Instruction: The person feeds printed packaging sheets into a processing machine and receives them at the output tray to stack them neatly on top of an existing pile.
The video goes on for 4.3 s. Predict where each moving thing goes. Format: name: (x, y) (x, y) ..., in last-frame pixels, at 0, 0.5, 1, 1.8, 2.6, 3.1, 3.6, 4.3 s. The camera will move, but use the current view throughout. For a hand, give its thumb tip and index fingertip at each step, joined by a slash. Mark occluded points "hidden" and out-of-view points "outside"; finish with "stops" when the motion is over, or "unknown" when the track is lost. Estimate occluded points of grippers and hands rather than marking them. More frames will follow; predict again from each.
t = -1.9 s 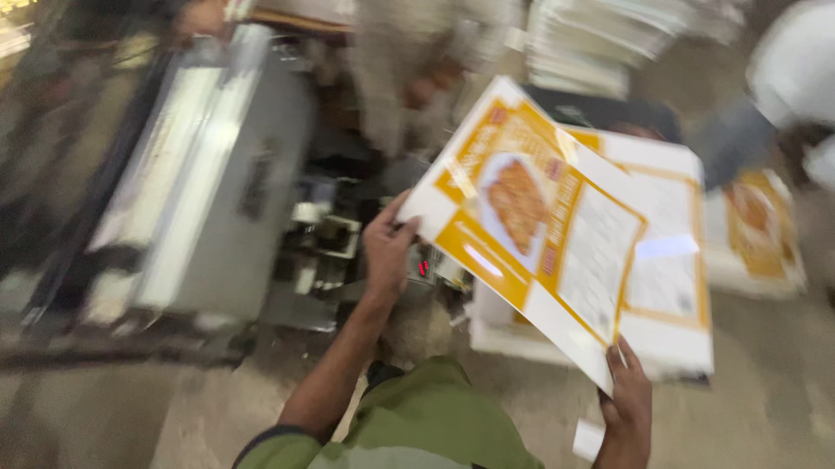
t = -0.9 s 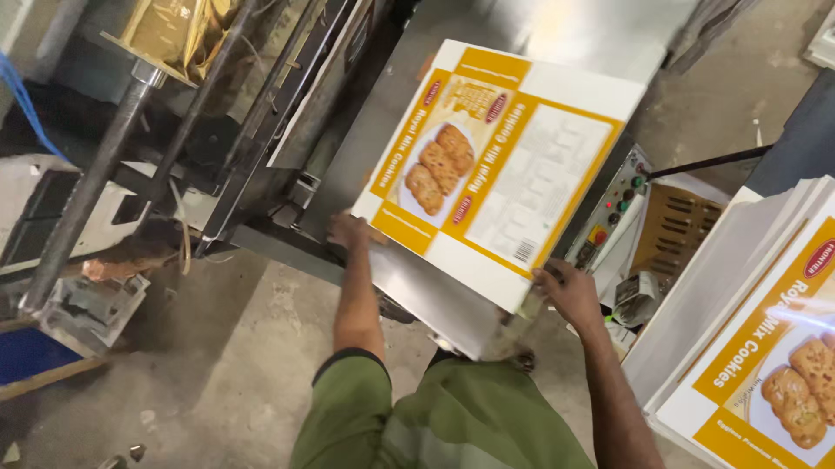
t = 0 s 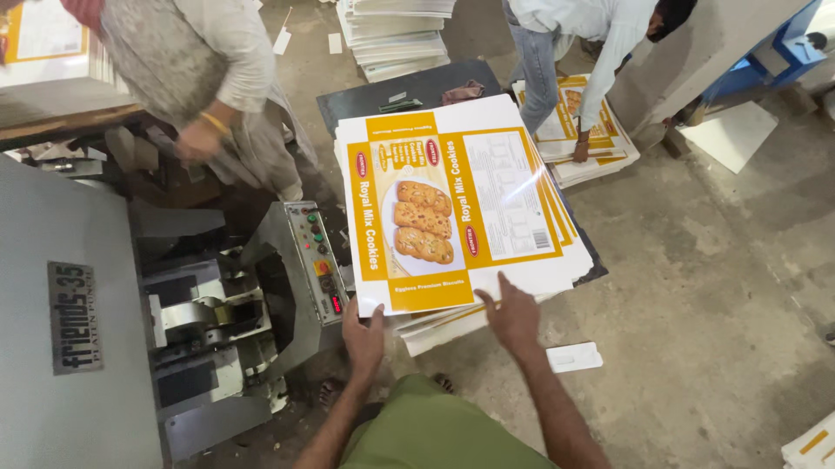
printed cookie box sheet: (457, 211) (342, 188) (211, 269) hidden hidden hidden hidden hidden
printed cookie box sheet: hidden (531, 184) (531, 184) (457, 197) (349, 189) (210, 263) (164, 281) hidden
printed cookie box sheet: hidden hidden hidden hidden (497, 192) (497, 192) (497, 192) (439, 194)
left hand: (382, 307)/(366, 295) (210, 307)/(182, 286) (140, 402)/(127, 394) (168, 343)/(157, 329) (225, 274)/(202, 255) (156, 380)/(143, 373) (76, 404)/(75, 392) (373, 287)/(350, 272)
right hand: (483, 293)/(507, 277) (464, 255)/(460, 245) (295, 300)/(306, 282) (495, 268)/(528, 251) (464, 286)/(463, 252) (303, 286)/(314, 267) (259, 296)/(256, 280) (471, 271)/(494, 256)

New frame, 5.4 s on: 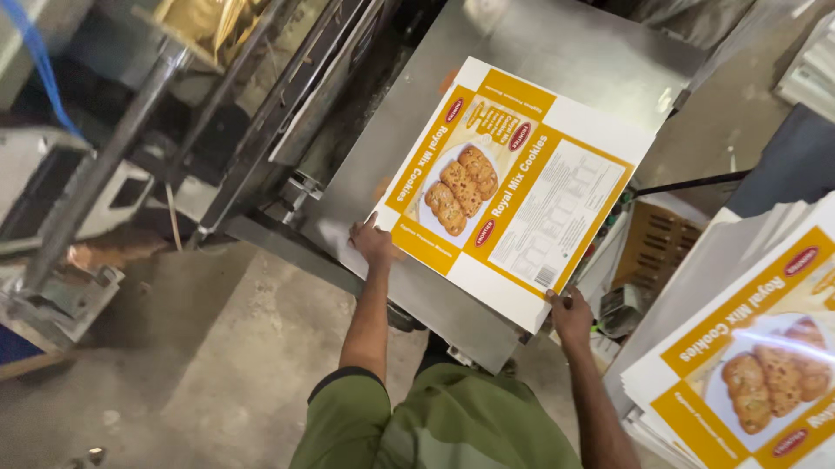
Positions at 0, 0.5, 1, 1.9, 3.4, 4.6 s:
printed cookie box sheet: (511, 189) (424, 166) hidden hidden hidden hidden
printed cookie box sheet: (770, 371) (770, 371) (737, 312) (557, 192) hidden hidden
printed cookie box sheet: hidden hidden hidden (788, 387) outside (502, 170)
left hand: (381, 230)/(378, 215) (346, 192)/(348, 183) (636, 366)/(628, 337) (419, 233)/(419, 216) (680, 355)/(678, 326) (375, 198)/(365, 194)
right hand: (549, 294)/(563, 286) (647, 374)/(668, 355) outside (603, 308)/(622, 296) outside (564, 275)/(569, 264)

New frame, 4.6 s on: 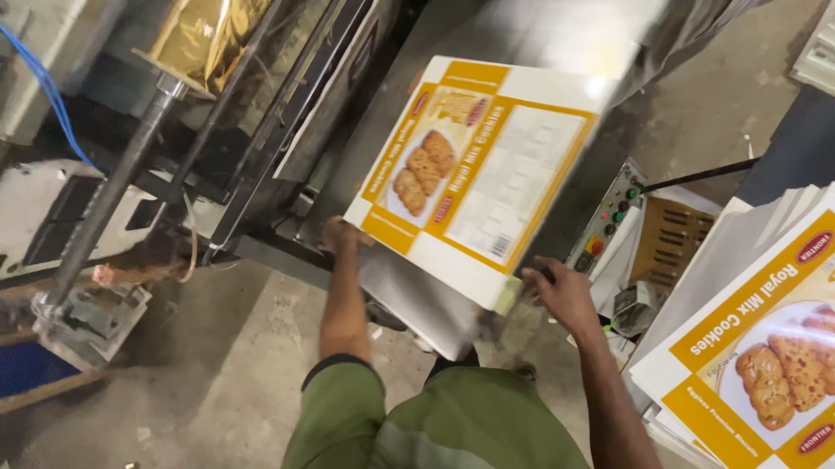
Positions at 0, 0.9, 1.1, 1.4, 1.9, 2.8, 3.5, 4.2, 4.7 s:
printed cookie box sheet: (472, 176) (433, 162) (421, 158) (399, 150) hidden hidden hidden hidden hidden
printed cookie box sheet: (776, 365) outside outside (662, 250) (479, 182) hidden (401, 153) hidden hidden
printed cookie box sheet: hidden hidden hidden (800, 345) (800, 345) (734, 300) (705, 201) (501, 176) hidden
printed cookie box sheet: hidden hidden hidden hidden hidden hidden (793, 354) (793, 354) (766, 380)
left hand: (349, 216)/(339, 213) (641, 370)/(640, 336) (647, 338)/(649, 298) (464, 239)/(461, 211) (362, 236)/(358, 221) (623, 344)/(619, 311) (513, 250)/(510, 213) (366, 224)/(363, 212) (437, 232)/(442, 220)
right hand: (529, 278)/(535, 266) outside outside (712, 386)/(722, 368) (535, 282)/(546, 275) (713, 445)/(762, 453) (749, 437)/(787, 419) (544, 265)/(555, 271) (734, 435)/(783, 440)

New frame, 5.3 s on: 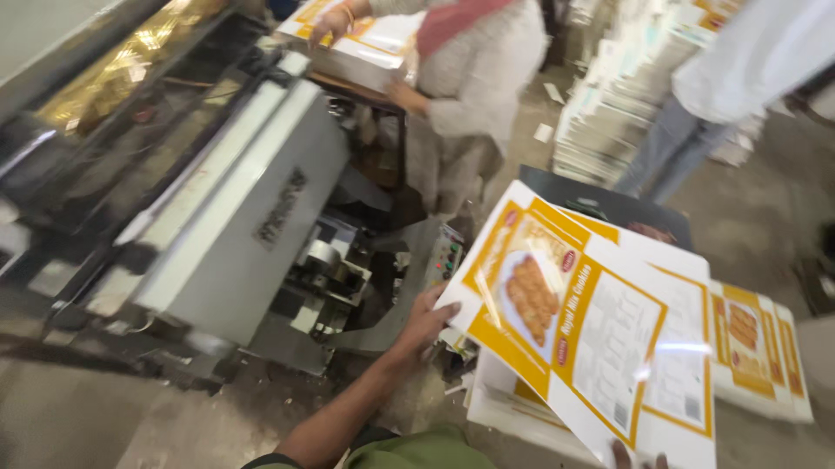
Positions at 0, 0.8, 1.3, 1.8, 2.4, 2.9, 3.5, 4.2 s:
printed cookie box sheet: (574, 319) (371, 234) (305, 220) hidden hidden hidden hidden hidden
printed cookie box sheet: (678, 352) (678, 352) (678, 352) (609, 291) (561, 258) (379, 226) (327, 198) hidden
printed cookie box sheet: hidden hidden hidden hidden (662, 335) (662, 335) (662, 335) (589, 304)
left hand: (458, 308)/(463, 289) (277, 289)/(275, 276) (211, 260)/(211, 252) (483, 329)/(468, 305) (444, 247)/(439, 223) (290, 281)/(287, 269) (242, 237)/(242, 231) (495, 337)/(483, 313)
right hand: (617, 405)/(641, 406) (416, 310)/(434, 297) (417, 299)/(423, 283) (586, 392)/(622, 399) (630, 401)/(641, 393) (431, 284)/(445, 273) (406, 268)/(412, 253) (570, 382)/(599, 386)

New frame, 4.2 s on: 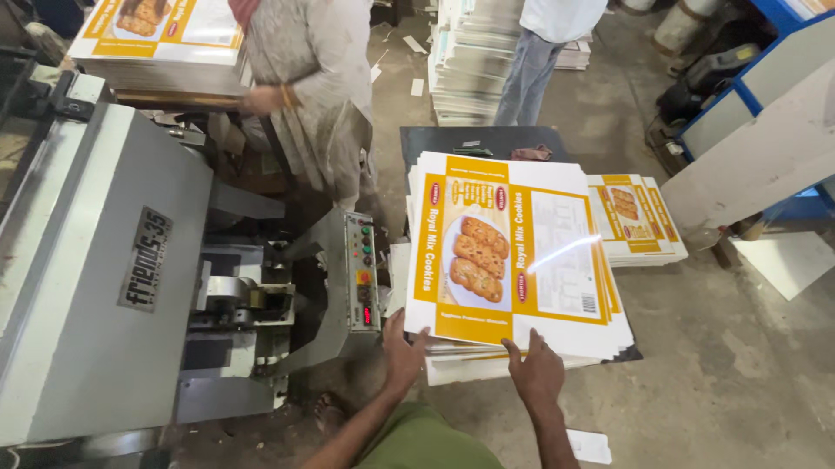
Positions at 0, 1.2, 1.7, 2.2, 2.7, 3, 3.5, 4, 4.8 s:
printed cookie box sheet: (511, 254) (270, 273) (237, 273) (191, 273) (125, 274) hidden hidden hidden hidden
printed cookie box sheet: hidden (451, 263) (451, 263) (500, 236) (385, 217) (277, 256) (239, 261) (208, 262) (134, 265)
printed cookie box sheet: hidden hidden hidden hidden (525, 253) (525, 253) (525, 253) (521, 241) (392, 196)
left hand: (425, 333)/(406, 314) (160, 375)/(151, 365) (119, 328)/(121, 311) (413, 308)/(401, 292) (257, 290)/(243, 270) (201, 352)/(192, 339) (138, 352)/(130, 343) (358, 295)/(353, 284) (262, 277)/(246, 257)
right hand: (509, 346)/(535, 337) (318, 321)/(325, 314) (442, 282)/(461, 262) (517, 329)/(544, 319) (480, 293)/(488, 278) (346, 284)/(356, 264) (314, 288)/(320, 271) (534, 324)/(566, 314) (466, 293)/(472, 273)

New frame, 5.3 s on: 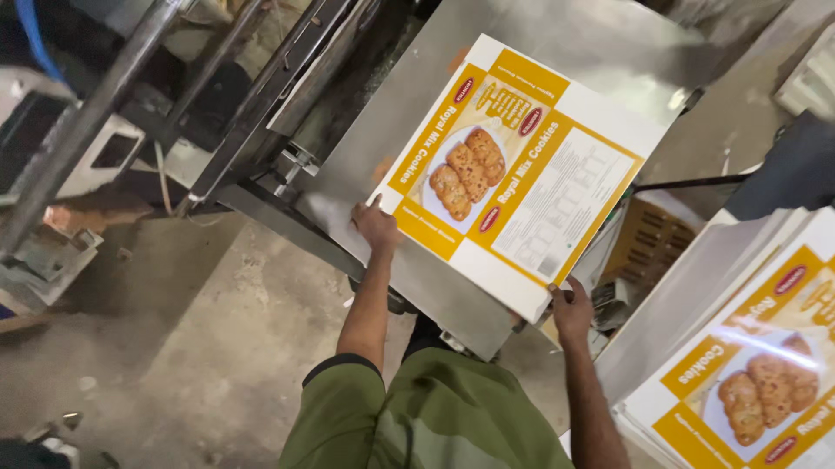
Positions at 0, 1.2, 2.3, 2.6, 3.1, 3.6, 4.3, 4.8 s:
printed cookie box sheet: (763, 378) (700, 321) (509, 187) (440, 124) hidden hidden hidden hidden
printed cookie box sheet: hidden hidden (785, 390) (785, 390) (811, 387) (816, 394) (534, 174) (484, 133)
left hand: (384, 210)/(382, 195) (654, 378)/(656, 348) (374, 209)/(372, 195) (350, 168)/(342, 159) (625, 351)/(625, 319) (699, 358)/(707, 325) (403, 206)/(399, 191) (388, 162)/(385, 150)
right hand: (552, 288)/(568, 276) outside (546, 288)/(557, 279) (653, 431)/(632, 389) outside outside (571, 279)/(588, 270) (597, 297)/(604, 277)

